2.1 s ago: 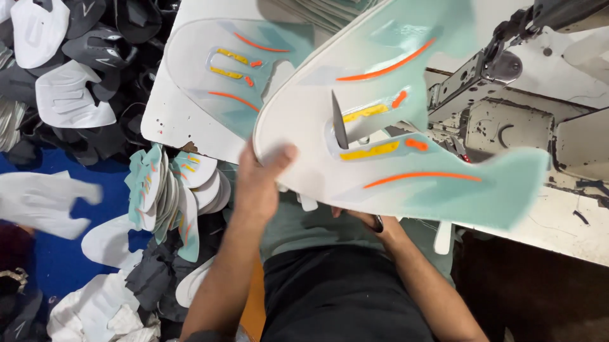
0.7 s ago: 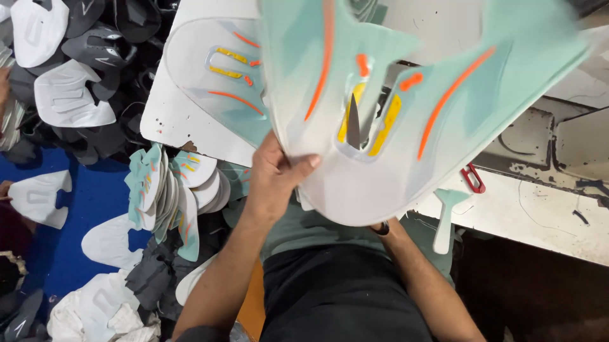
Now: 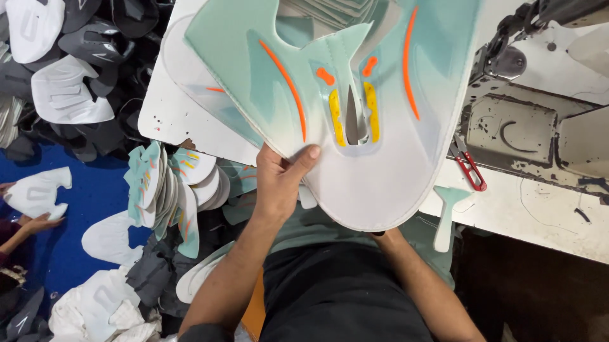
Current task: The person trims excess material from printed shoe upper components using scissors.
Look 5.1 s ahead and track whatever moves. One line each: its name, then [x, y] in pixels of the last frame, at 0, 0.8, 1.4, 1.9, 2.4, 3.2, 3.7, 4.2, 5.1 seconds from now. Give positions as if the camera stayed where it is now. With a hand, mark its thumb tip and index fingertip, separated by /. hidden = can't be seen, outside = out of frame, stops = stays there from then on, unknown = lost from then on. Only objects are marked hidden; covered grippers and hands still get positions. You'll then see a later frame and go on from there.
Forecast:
mint and white shoe upper: [350, 109] [359, 129] [364, 154] [335, 175] [336, 180] [128, 174] [157, 174] hidden hidden
mint and white shoe upper: [195, 81] [195, 81] [195, 81] [195, 81] [195, 81] [195, 81] [258, 52] [177, 38] [347, 71]
large black-handled scissors: [353, 131] [357, 139] [362, 142] [350, 148] [352, 158] [365, 149] [370, 146] [372, 156] [350, 154]
left hand: [316, 150]/[308, 131] [322, 164]/[319, 145] [320, 155]/[320, 141] [296, 153]/[298, 139] [304, 159]/[305, 146] [113, 160]/[73, 189] [238, 88]/[197, 81] [154, 117]/[137, 96] [295, 143]/[276, 118]
right hand: [351, 195]/[342, 182] [365, 186]/[354, 172] [371, 186]/[360, 168] [365, 188]/[361, 168] [356, 190]/[360, 165] [353, 172]/[354, 182] [357, 175]/[357, 184] [372, 199]/[349, 194] [344, 207]/[344, 184]

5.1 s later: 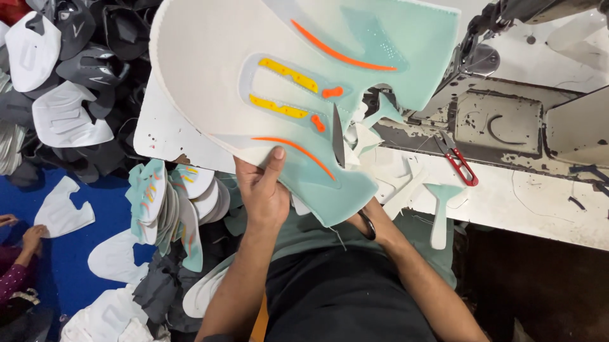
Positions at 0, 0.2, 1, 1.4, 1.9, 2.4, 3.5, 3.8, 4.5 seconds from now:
mint and white shoe upper: [290, 90] [287, 93] [313, 109] [313, 113] [326, 119] [316, 123] [306, 138] [301, 141] [310, 144]
large black-handled scissors: [341, 160] [339, 160] [351, 168] [345, 172] [343, 175] [338, 173] [332, 177] [332, 178] [338, 180]
left hand: [280, 153]/[261, 130] [281, 155]/[260, 133] [298, 163]/[286, 140] [275, 150]/[260, 123] [277, 145]/[267, 118] [276, 147]/[268, 118] [277, 136]/[254, 108] [277, 142]/[256, 116] [280, 147]/[268, 126]
right hand: [338, 212]/[336, 189] [337, 208]/[339, 192] [341, 196]/[338, 191] [353, 210]/[352, 212] [345, 210]/[345, 208] [343, 208]/[348, 212] [336, 216]/[327, 210] [329, 214]/[332, 214] [332, 208]/[338, 216]

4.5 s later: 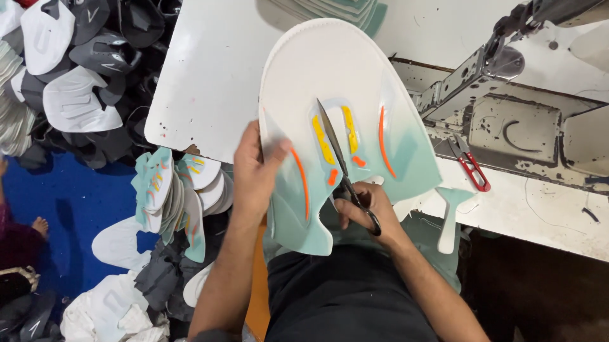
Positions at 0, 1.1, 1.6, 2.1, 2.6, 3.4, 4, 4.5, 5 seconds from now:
mint and white shoe upper: [335, 135] [338, 153] [338, 154] [341, 143] [353, 131] [359, 138] [361, 122] [336, 110] [328, 119]
large black-handled scissors: [345, 177] [339, 158] [333, 144] [327, 134] [325, 130] [330, 139] [338, 139] [338, 133] [336, 138]
left hand: [290, 140]/[279, 118] [295, 148]/[286, 127] [288, 147]/[280, 119] [276, 141]/[261, 115] [276, 153]/[276, 134] [286, 161]/[270, 138] [306, 166]/[293, 136] [309, 163]/[299, 139] [299, 151]/[290, 132]
right hand: [338, 204]/[343, 213] [335, 210]/[329, 194] [337, 202]/[336, 177] [322, 198]/[320, 192] [322, 205]/[318, 215] [319, 201]/[317, 208] [333, 207]/[335, 188] [339, 201]/[336, 184] [346, 212]/[338, 199]

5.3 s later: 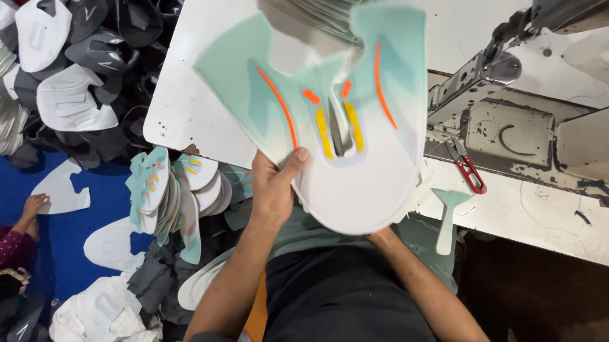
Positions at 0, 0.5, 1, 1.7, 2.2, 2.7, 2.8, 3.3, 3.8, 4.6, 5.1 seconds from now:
mint and white shoe upper: [338, 125] [356, 147] [351, 166] [328, 172] [336, 173] [342, 171] [337, 166] [47, 166] [162, 199] hidden hidden
large black-handled scissors: [338, 140] [351, 145] [349, 150] [343, 145] [346, 145] [345, 152] [341, 146] [360, 151] [390, 149] [400, 146] [396, 147]
tall stack of mint shoe uppers: [319, 19] [319, 19] [319, 19] [319, 19] [319, 19] [319, 19] [319, 19] [319, 19] [319, 19] outside [288, 27]
left hand: [306, 153]/[299, 133] [319, 167]/[314, 146] [308, 157]/[301, 136] [294, 152]/[293, 124] [304, 152]/[303, 126] [303, 154]/[301, 131] [289, 149]/[281, 125] [50, 202]/[22, 236] [351, 75]/[357, 46] [272, 67]/[276, 52] [232, 114]/[233, 105]
right hand: [348, 213]/[342, 201] [361, 217]/[356, 208] [364, 219]/[360, 210] [373, 216]/[368, 208] [369, 207]/[365, 200] [363, 191]/[358, 185] [361, 193]/[356, 187] [353, 179]/[356, 189] [372, 168]/[370, 182] [380, 167]/[376, 183] [379, 165]/[376, 180]

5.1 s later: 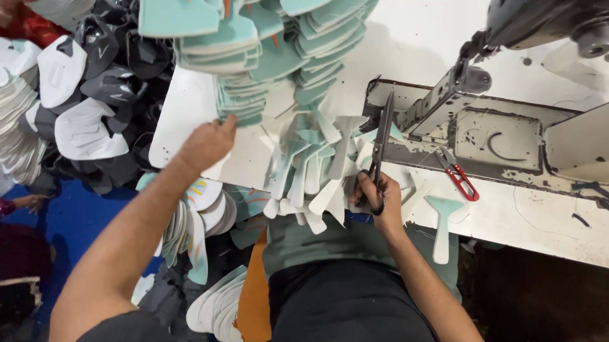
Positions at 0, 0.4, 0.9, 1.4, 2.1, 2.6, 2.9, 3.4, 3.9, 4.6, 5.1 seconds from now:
mint and white shoe upper: [186, 14] [186, 14] [198, 52] [230, 75] [281, 113] [297, 118] [293, 122] [320, 141] [330, 140] [341, 145] [345, 149]
large black-handled scissors: [377, 157] [380, 160] [376, 161] [378, 161] [361, 173] [352, 182] [353, 179] [360, 193] stops
tall stack of mint shoe uppers: [268, 55] [266, 75] [245, 91] stops
left hand: [225, 135]/[226, 127] [238, 158]/[235, 153] [167, 22]/[146, 37] unknown
right hand: [362, 175]/[361, 190] [365, 174]/[363, 191] [360, 181]/[359, 198] [360, 176]/[358, 189] [357, 228]/[352, 228] [342, 240]/[342, 222] [346, 231]/[348, 224] [354, 223]/[363, 224] [364, 237]/[363, 233] [359, 233]/[364, 234] [356, 230]/[361, 235]

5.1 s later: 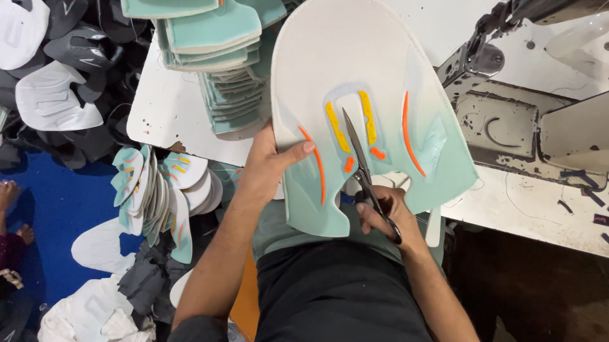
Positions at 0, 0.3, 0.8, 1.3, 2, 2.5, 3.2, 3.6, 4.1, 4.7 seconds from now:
mint and white shoe upper: [354, 123] [351, 128] [358, 136] [359, 141] [363, 155] [369, 149] [362, 153] [356, 137] [355, 142] [356, 134]
large black-handled scissors: [364, 173] [351, 180] [359, 181] [362, 179] [362, 170] [360, 144] [341, 140] [331, 134] [330, 142] [338, 144]
left hand: [312, 146]/[312, 123] [307, 120]/[291, 94] [314, 132]/[304, 107] [317, 135]/[308, 114] [326, 133]/[318, 104] [311, 133]/[312, 109] [297, 149]/[292, 126] [276, 150]/[276, 131] [286, 164]/[276, 140] [285, 161]/[274, 132]
right hand: [358, 209]/[362, 214] [352, 221]/[337, 215] [350, 215]/[343, 208] [351, 210]/[354, 214] [351, 210]/[346, 202] [353, 202]/[357, 188] [330, 193]/[330, 180] [318, 197]/[314, 191] [312, 200]/[309, 205] [340, 202]/[338, 183]

